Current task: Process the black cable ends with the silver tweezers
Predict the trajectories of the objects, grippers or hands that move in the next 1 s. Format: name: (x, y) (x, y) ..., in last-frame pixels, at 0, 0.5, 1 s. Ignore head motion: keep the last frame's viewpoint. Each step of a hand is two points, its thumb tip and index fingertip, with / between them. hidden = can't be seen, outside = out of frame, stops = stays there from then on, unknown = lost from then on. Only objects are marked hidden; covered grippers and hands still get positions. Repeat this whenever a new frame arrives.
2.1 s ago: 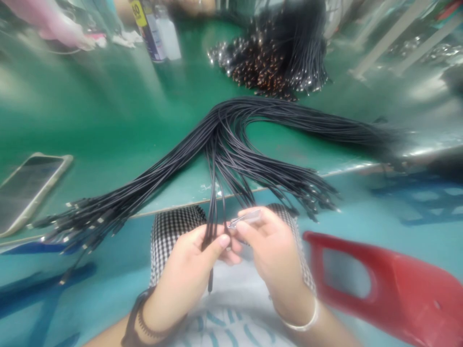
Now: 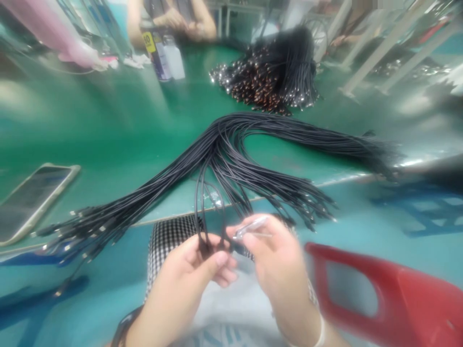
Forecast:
right hand: (240, 230)/(246, 223) (231, 239)/(241, 231) (233, 237)/(242, 230)

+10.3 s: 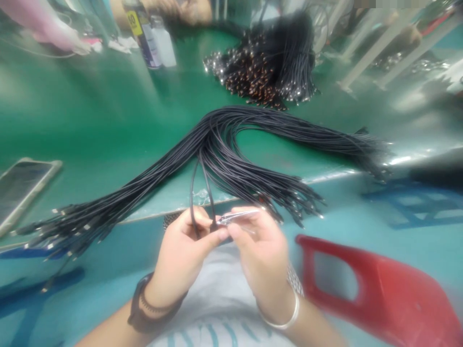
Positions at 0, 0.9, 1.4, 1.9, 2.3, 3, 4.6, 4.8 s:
silver clipper-style tweezers: (238, 216) (253, 199) (241, 223) (238, 219) (244, 219) (238, 220) (183, 238) (187, 235)
large bundle of black cables: (205, 130) (205, 130) (205, 130) (205, 130) (205, 130) (205, 130) (199, 142) (200, 141)
small bunch of black cables: (205, 220) (229, 241) (214, 229) (214, 228) (217, 234) (215, 232) hidden hidden
left hand: (229, 227)/(205, 231) (239, 253)/(248, 242) (218, 240)/(226, 253) (217, 239)/(227, 248) (228, 247)/(226, 247) (233, 242)/(211, 249) (163, 239)/(164, 219) (173, 237)/(165, 217)
right hand: (223, 226)/(234, 213) (252, 205)/(253, 198) (228, 232)/(235, 221) (227, 227)/(235, 218) (235, 224)/(241, 216) (228, 228)/(235, 221) (184, 246)/(182, 233) (186, 241)/(187, 231)

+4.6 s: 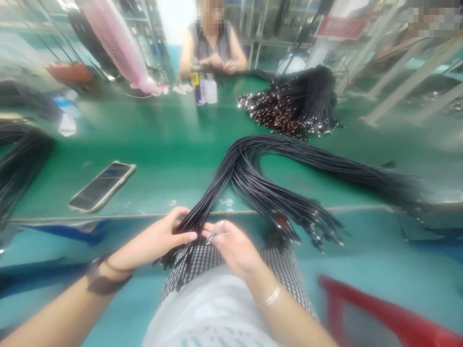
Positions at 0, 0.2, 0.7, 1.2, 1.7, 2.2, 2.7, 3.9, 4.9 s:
silver clipper-style tweezers: (214, 232) (217, 231) (223, 232) outside (236, 236) (221, 227) (231, 221) (265, 240) (275, 243)
small bunch of black cables: hidden hidden hidden hidden hidden (213, 242) (221, 247) (232, 262) (234, 245)
left hand: (198, 232)/(197, 217) (204, 232)/(198, 216) (220, 259)/(219, 247) (249, 235)/(251, 227) (231, 253)/(234, 250) (186, 227)/(188, 218) (231, 252)/(229, 249) (252, 274)/(247, 275) (263, 261)/(253, 264)
right hand: (216, 238)/(213, 229) (217, 235)/(217, 229) (224, 236)/(223, 228) outside/(297, 346) (241, 230)/(235, 229) (225, 223)/(223, 223) (232, 222)/(229, 223) (258, 250)/(264, 237) (273, 250)/(275, 240)

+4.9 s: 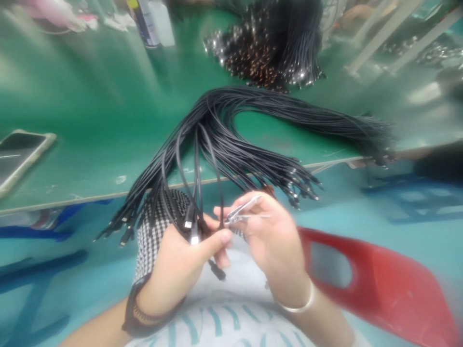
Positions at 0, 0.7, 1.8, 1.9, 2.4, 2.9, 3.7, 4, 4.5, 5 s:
silver clipper-style tweezers: (242, 209) (248, 210) (243, 212) (244, 211) (284, 188) (231, 207) (244, 212) stops
small bunch of black cables: (197, 220) (200, 228) (193, 226) (194, 226) (204, 224) (206, 229) (199, 227) stops
left hand: (232, 231)/(221, 236) (234, 242)/(225, 238) (230, 233)/(214, 233) (232, 231)/(217, 231) (223, 225)/(235, 223) (235, 241)/(239, 243) (232, 230)/(228, 238) (232, 231)/(227, 238) (232, 229)/(232, 233) (232, 228)/(230, 235)
right hand: (239, 218)/(242, 206) (244, 218)/(248, 205) (238, 216)/(245, 210) (237, 219)/(246, 207) (275, 190)/(280, 182) (224, 211)/(229, 200) (242, 212)/(244, 207) (239, 215)/(242, 209) (240, 214)/(245, 205) (241, 213)/(244, 206)

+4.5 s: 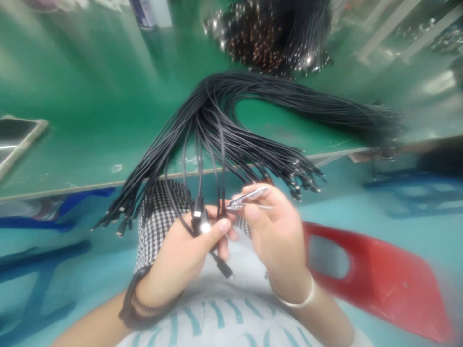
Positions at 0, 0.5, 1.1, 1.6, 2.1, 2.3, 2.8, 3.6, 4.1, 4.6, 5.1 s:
silver clipper-style tweezers: (246, 200) (243, 200) (244, 199) (291, 172) (241, 173) (236, 169) (239, 197) (241, 196) (241, 197) (241, 196) (248, 202)
small bunch of black cables: (202, 216) (200, 216) (200, 216) (203, 211) (212, 212) (209, 214) (190, 212) (193, 213) (201, 211) stops
left hand: (232, 218)/(231, 222) (232, 217)/(230, 224) (229, 217)/(232, 225) (215, 205)/(237, 211) (234, 218)/(245, 219) (243, 227)/(241, 223) (226, 220)/(220, 218) (231, 223)/(218, 227) (229, 215)/(230, 224) (227, 213)/(230, 221) (220, 215)/(230, 226)
right hand: (240, 203)/(245, 193) (241, 202)/(244, 195) (243, 196)/(246, 194) (272, 176)/(279, 169) (233, 178)/(238, 168) (225, 176)/(231, 163) (231, 205)/(238, 194) (235, 199)/(242, 191) (234, 197)/(239, 191) (235, 196)/(240, 193) (235, 218)/(249, 199)

